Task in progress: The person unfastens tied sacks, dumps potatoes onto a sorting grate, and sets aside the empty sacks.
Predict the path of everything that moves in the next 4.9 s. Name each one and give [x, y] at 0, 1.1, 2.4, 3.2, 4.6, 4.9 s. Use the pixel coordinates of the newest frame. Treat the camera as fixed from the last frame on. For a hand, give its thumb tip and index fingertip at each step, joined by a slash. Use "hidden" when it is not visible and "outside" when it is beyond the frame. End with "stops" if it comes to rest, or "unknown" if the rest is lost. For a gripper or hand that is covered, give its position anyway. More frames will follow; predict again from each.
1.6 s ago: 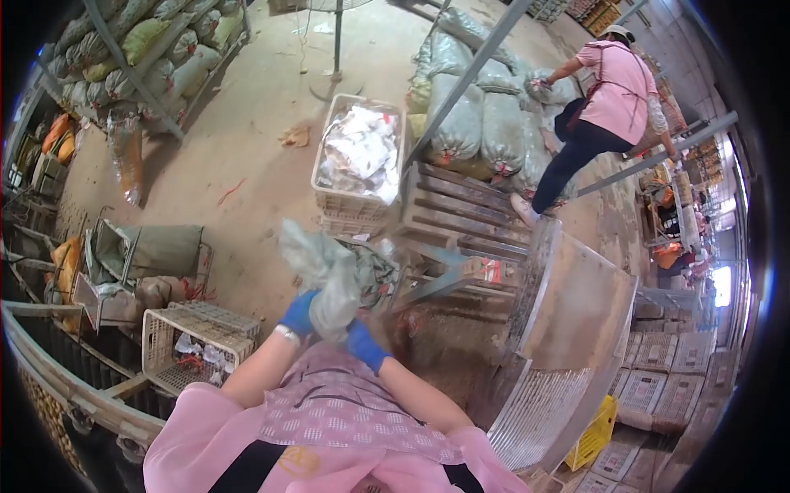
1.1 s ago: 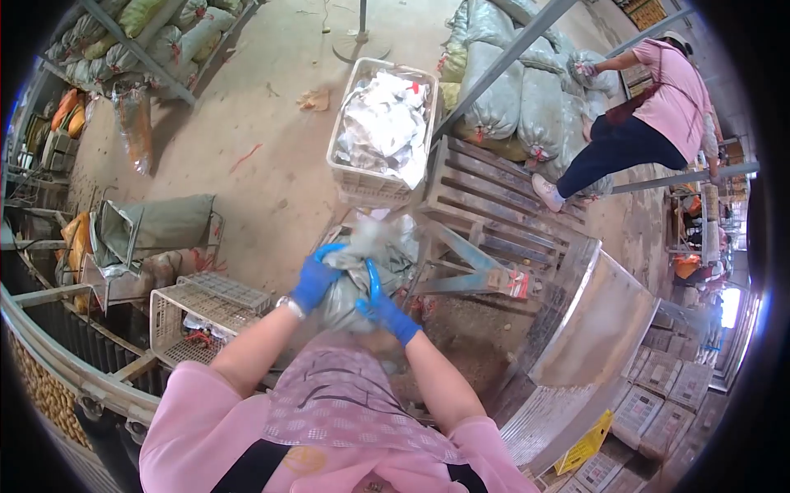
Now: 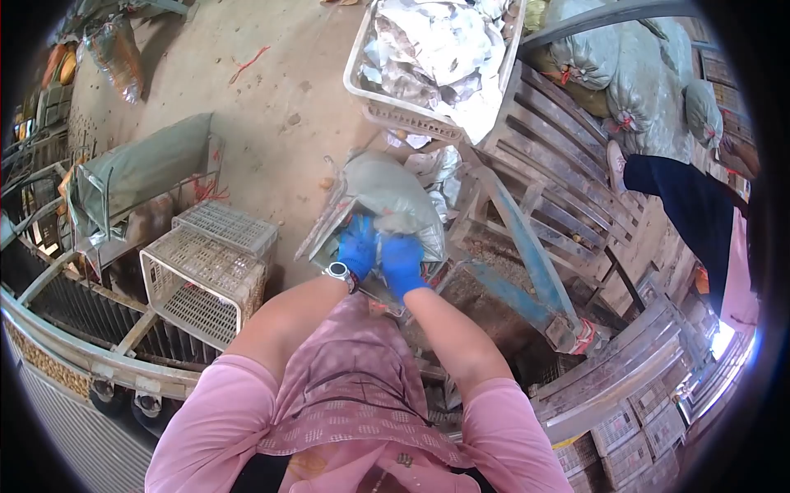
left hand: [367, 243]/[368, 225] [386, 221]/[380, 215] [389, 221]/[389, 209] [387, 223]/[388, 207] [510, 475]/[517, 472] [504, 472]/[509, 470]
right hand: [385, 243]/[387, 236] [400, 244]/[403, 229] [383, 213]/[389, 209] [378, 249]/[389, 228] [464, 469]/[467, 463] [525, 466]/[525, 460]

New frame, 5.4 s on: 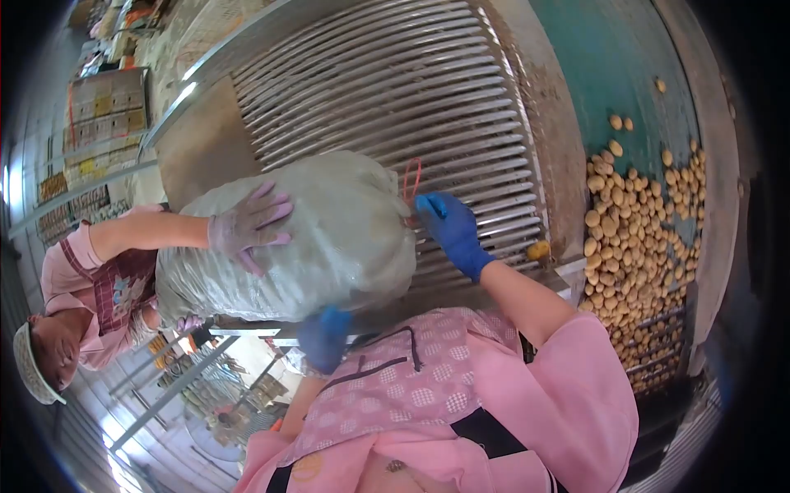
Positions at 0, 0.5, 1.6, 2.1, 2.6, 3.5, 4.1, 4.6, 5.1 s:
grey-green potato sack: [296, 240] [317, 231] [327, 216] [325, 204] [314, 190] [313, 187] [312, 173] [308, 165] [308, 165]
white paper sheet: hidden hidden hidden hidden hidden [484, 144] [516, 119] [303, 328] [321, 368]
red tie string: [411, 191] [414, 190] [434, 208] [440, 201] [440, 201] [440, 201] hidden hidden hidden
left hand: [338, 321]/[337, 309] [317, 266]/[315, 255] [331, 247]/[327, 236] [335, 243]/[332, 231] [331, 280]/[316, 269] [333, 277]/[318, 267] [339, 271]/[320, 259] [312, 351]/[310, 347] [316, 373]/[316, 368]
right hand: [423, 203]/[423, 197] [417, 208]/[417, 217] [439, 235]/[437, 231] [453, 151]/[456, 136] [450, 110]/[450, 102] [480, 120]/[483, 108] [508, 154]/[503, 136] [374, 305]/[353, 290] [376, 300]/[381, 290]

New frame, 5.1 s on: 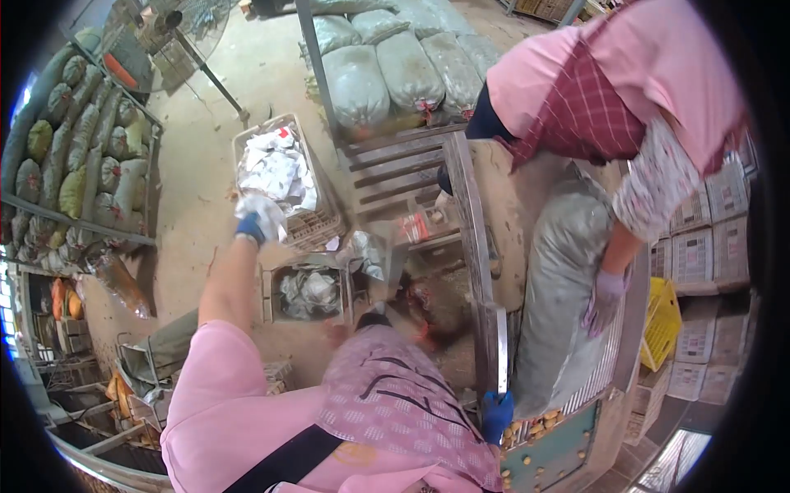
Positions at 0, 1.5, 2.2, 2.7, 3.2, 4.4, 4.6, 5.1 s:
grey-green potato sack: [562, 296] [540, 299] [547, 413] [543, 420] [548, 416] [556, 409] [557, 405] [563, 409]
left hand: [254, 206]/[260, 203] [533, 342]/[518, 339] [571, 442]/[573, 436] [565, 453]/[574, 451] [571, 429]/[584, 417] [551, 385]/[554, 377] [549, 391]/[552, 382] [538, 383]/[538, 375]
right hand: [489, 396]/[496, 399] [557, 422]/[551, 411] [550, 481]/[556, 484] [526, 455]/[537, 456] [518, 457]/[529, 457] [571, 417]/[578, 410] [570, 416]/[576, 409] [584, 407]/[593, 404]

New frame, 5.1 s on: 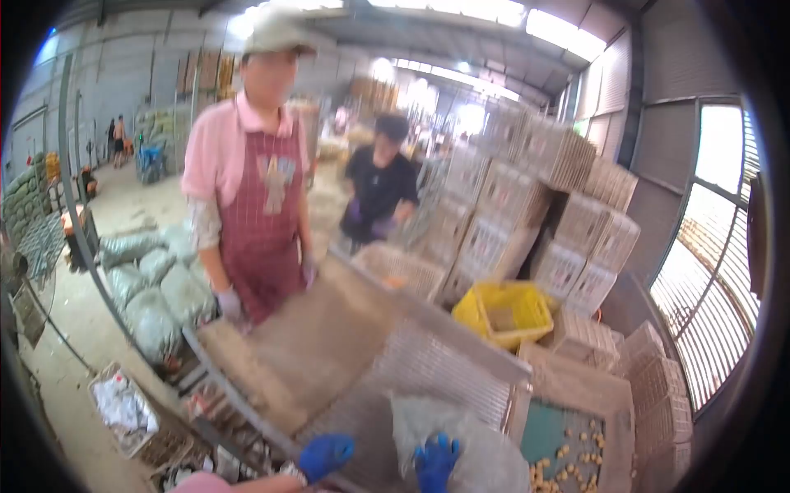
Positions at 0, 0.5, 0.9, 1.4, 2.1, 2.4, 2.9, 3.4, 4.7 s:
left hand: [350, 451]/[348, 446] [351, 460]/[352, 454] [355, 449]/[356, 441] [356, 448]/[355, 442] [355, 450]/[355, 443] [355, 451]/[354, 443] [356, 450]/[355, 443] [354, 451]/[356, 443] [369, 420]/[374, 422]
right hand: [416, 434]/[426, 425] [420, 452]/[426, 447] [420, 449]/[428, 444] [419, 448]/[427, 442] [420, 448]/[429, 443] [420, 447]/[428, 443] [420, 447]/[430, 443] [421, 448]/[430, 444] [490, 456]/[487, 454]

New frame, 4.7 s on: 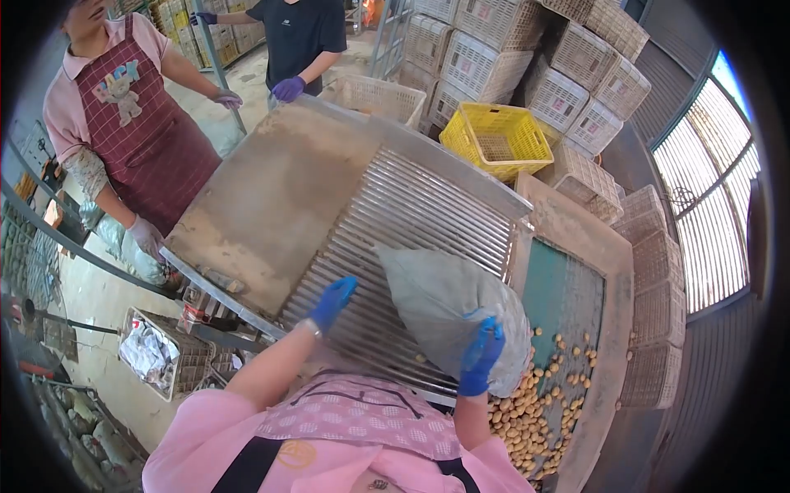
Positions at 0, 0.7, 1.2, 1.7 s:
grey-green potato sack: [454, 311] [483, 294] [552, 283] [505, 350]
left hand: [348, 281]/[355, 282] [407, 262]/[421, 262] [509, 209]/[514, 214] [427, 296]/[446, 296]
right hand: [483, 325]/[479, 322] [528, 306]/[525, 298] [636, 278]/[630, 262] [567, 370]/[586, 355]

